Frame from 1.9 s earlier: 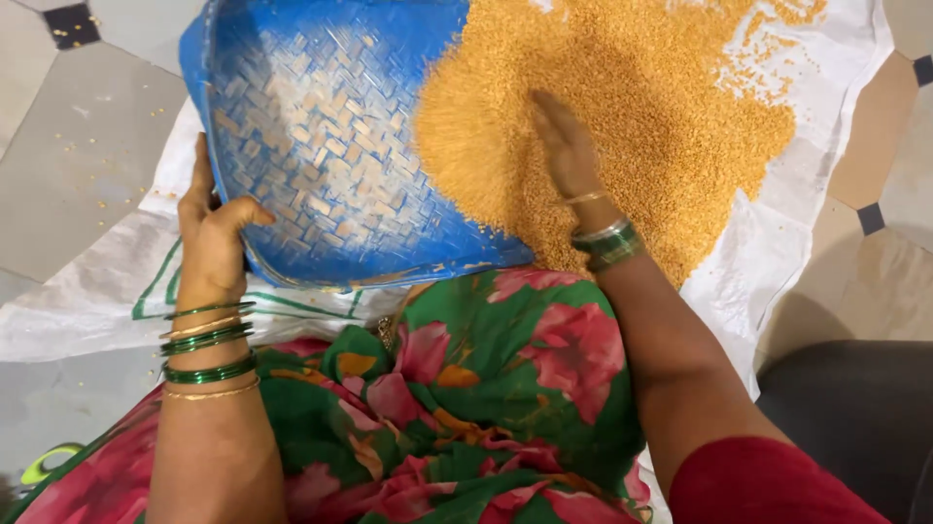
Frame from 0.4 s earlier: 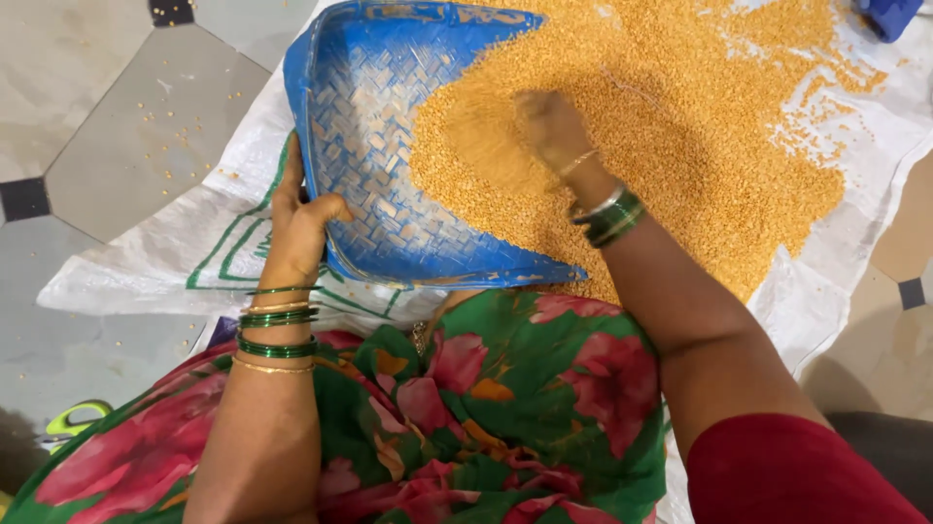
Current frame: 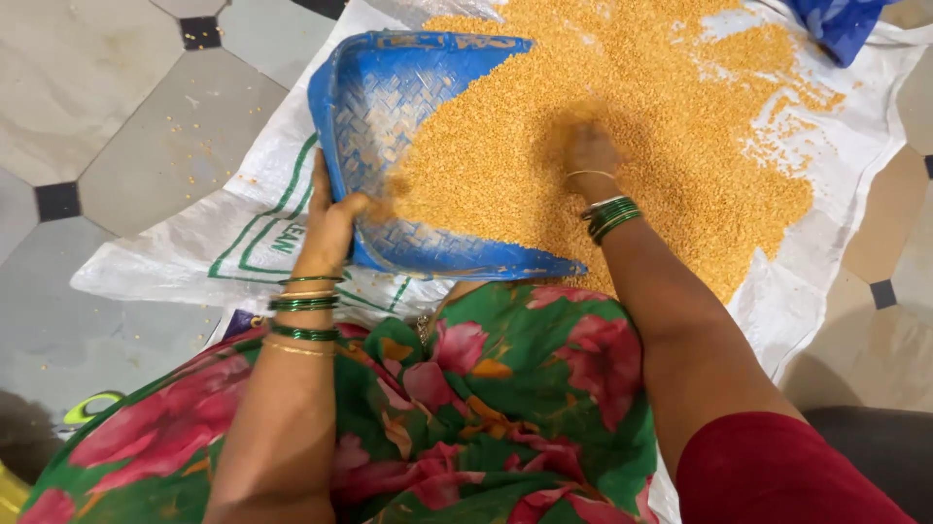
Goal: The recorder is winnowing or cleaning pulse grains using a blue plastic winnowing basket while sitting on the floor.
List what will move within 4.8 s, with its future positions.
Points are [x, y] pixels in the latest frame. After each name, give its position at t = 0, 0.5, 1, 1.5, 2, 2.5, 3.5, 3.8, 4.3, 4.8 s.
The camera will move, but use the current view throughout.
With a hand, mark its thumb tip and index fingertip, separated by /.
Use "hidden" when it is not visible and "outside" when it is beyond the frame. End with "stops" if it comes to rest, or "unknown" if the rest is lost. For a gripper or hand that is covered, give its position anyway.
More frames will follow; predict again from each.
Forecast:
blue plastic winnowing basket: [437, 157] [535, 169] [549, 155] [458, 301] [442, 291] [428, 291] [430, 297] [441, 292] [443, 290] [425, 294]
left hand: [365, 204]/[323, 150] [417, 274]/[404, 215] [459, 273]/[393, 247] [237, 322]/[286, 285] [281, 288]/[271, 254] [281, 282]/[274, 253] [290, 291]/[272, 254] [294, 284]/[273, 246] [304, 281]/[286, 247] [294, 277]/[282, 246]
right hand: [572, 146]/[579, 129] [684, 285]/[690, 268] [615, 267]/[620, 258] [613, 335]/[592, 286] [529, 367]/[489, 344] [408, 344]/[344, 329] [513, 306]/[479, 284] [535, 438]/[501, 436] [439, 473]/[386, 472] [441, 266]/[404, 234]

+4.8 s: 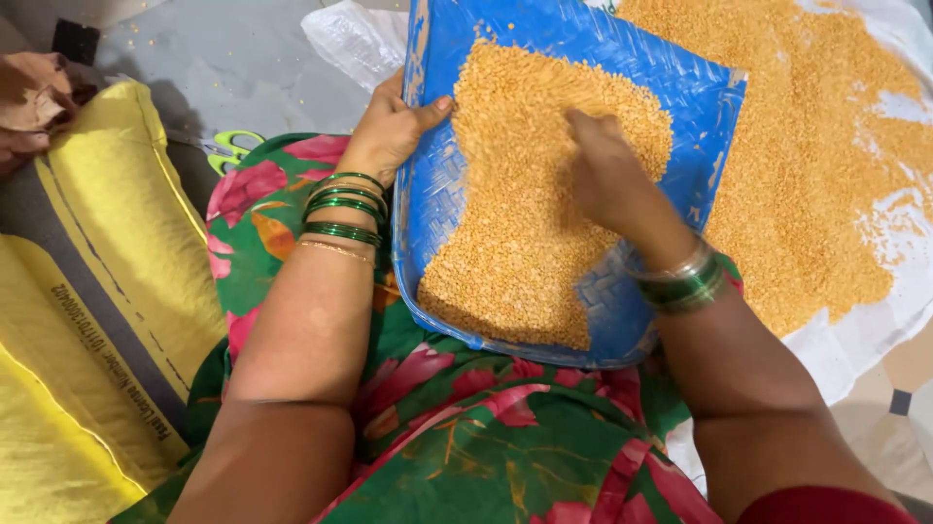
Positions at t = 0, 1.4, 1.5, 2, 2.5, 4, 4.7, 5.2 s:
blue plastic winnowing basket: [557, 178] [561, 181] [558, 181] [560, 178] [556, 178] [578, 175] [585, 173] [587, 18]
left hand: [454, 99]/[449, 65] [448, 100]/[446, 60] [449, 100]/[445, 60] [447, 94]/[445, 57] [447, 99]/[444, 63] [453, 175]/[460, 137] [429, 141]/[423, 166] outside
right hand: [588, 158]/[570, 111] [548, 273]/[503, 245] [520, 327]/[470, 316] [658, 199]/[622, 196] [583, 263]/[550, 252] [713, 205]/[688, 207] [712, 211]/[697, 236] [742, 53]/[704, 108]

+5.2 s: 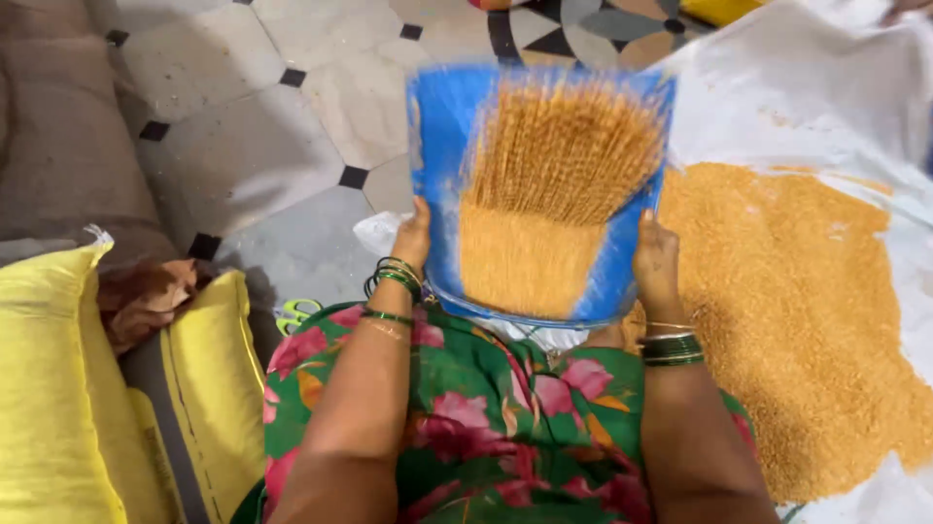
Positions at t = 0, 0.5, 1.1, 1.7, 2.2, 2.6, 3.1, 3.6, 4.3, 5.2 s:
blue plastic winnowing basket: [539, 192] [561, 149] [565, 146] [561, 139] [557, 164] [520, 211] [532, 215] [582, 149] [542, 171] [539, 185]
left hand: [411, 181]/[433, 193] [395, 207]/[419, 233] [405, 193]/[410, 200] [402, 192]/[409, 214] [415, 187]/[416, 197] [419, 204]/[420, 225] [427, 222]/[432, 232] [416, 187]/[426, 196] [421, 204]/[428, 198] [429, 201]/[426, 214]
right hand: [654, 201]/[645, 240] [679, 244]/[656, 264] [688, 227]/[657, 255] [672, 224]/[646, 227] [677, 214]/[661, 244] [617, 224]/[616, 258] [640, 245]/[635, 275] [692, 229]/[661, 250] [648, 233]/[637, 260] [645, 225]/[643, 254]

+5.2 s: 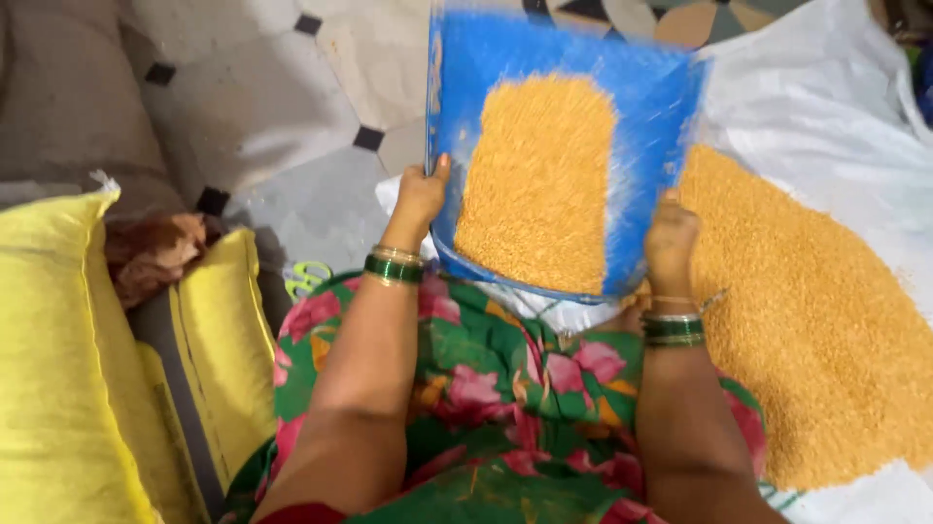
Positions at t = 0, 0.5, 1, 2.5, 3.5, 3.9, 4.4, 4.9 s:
blue plastic winnowing basket: [557, 153] [542, 179] [539, 184] [594, 144] [524, 205] [583, 129] [607, 153] [552, 192]
left hand: [445, 162]/[440, 176] [453, 180]/[452, 192] [441, 170]/[442, 180] [441, 163]/[444, 173] [432, 197]/[433, 211] [420, 162]/[426, 163] [449, 162]/[441, 150] [434, 194]/[452, 204]
right hand: [662, 200]/[656, 230] [647, 205]/[636, 233] [645, 202]/[634, 231] [724, 205]/[698, 239] [629, 224]/[623, 256] [685, 234]/[667, 237] [742, 213]/[707, 250] [668, 241]/[664, 264]

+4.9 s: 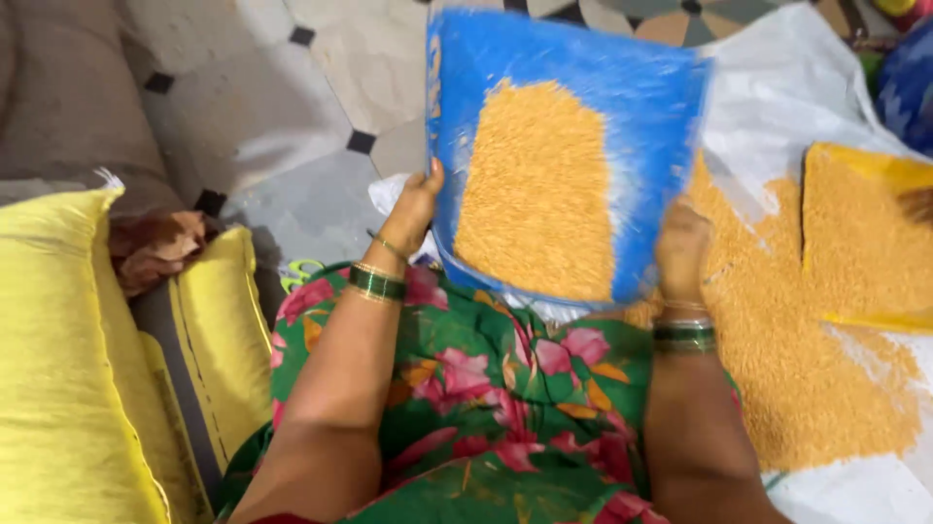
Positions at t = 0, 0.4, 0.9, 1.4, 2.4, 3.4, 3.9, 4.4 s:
blue plastic winnowing basket: [557, 160] [600, 237] [785, 275] outside [630, 184] [588, 187] [598, 205] [603, 217]
left hand: [438, 161]/[456, 172] [467, 222]/[487, 229] [566, 174]/[600, 158] [638, 223]/[628, 230] [541, 199]/[528, 142] [515, 174]/[526, 114] [526, 192]/[527, 135] [527, 201]/[522, 148]
right hand: [672, 212]/[668, 234] [740, 290]/[727, 324] [819, 425]/[871, 375] outside [688, 342]/[685, 335] [807, 346]/[841, 354] [771, 337]/[761, 328] [810, 241]/[799, 238]

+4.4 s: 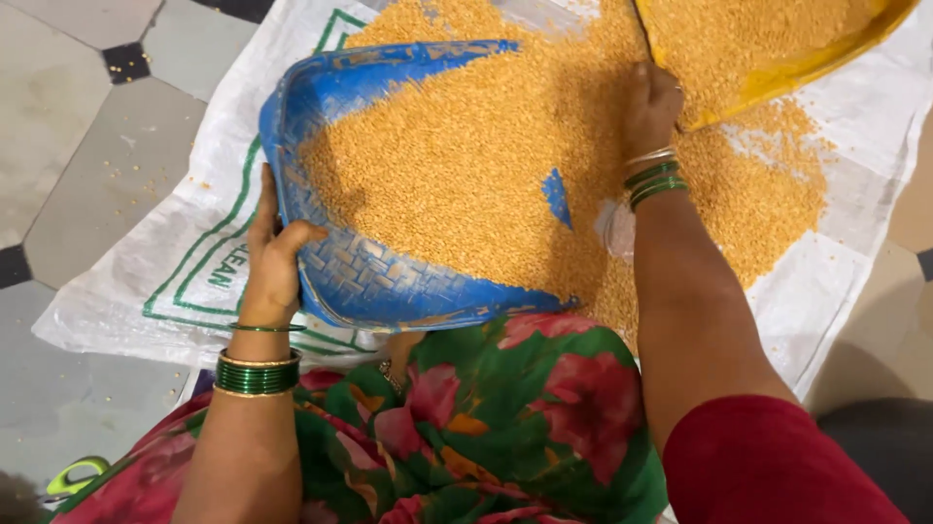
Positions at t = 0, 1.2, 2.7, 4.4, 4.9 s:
blue plastic winnowing basket: [415, 186] [495, 133] [168, 253] [89, 240] [121, 247]
white woven sack with green print: [518, 175] [518, 175] [594, 158] [621, 125] [566, 129]
left hand: [315, 233]/[271, 163] [377, 227]/[379, 231] [128, 348]/[127, 325] [68, 384]/[65, 363] [75, 376]/[62, 337]
right hand: [642, 67]/[632, 65] [699, 277]/[748, 258] [665, 276]/[666, 258] [377, 139]/[393, 124] [637, 219]/[629, 206]

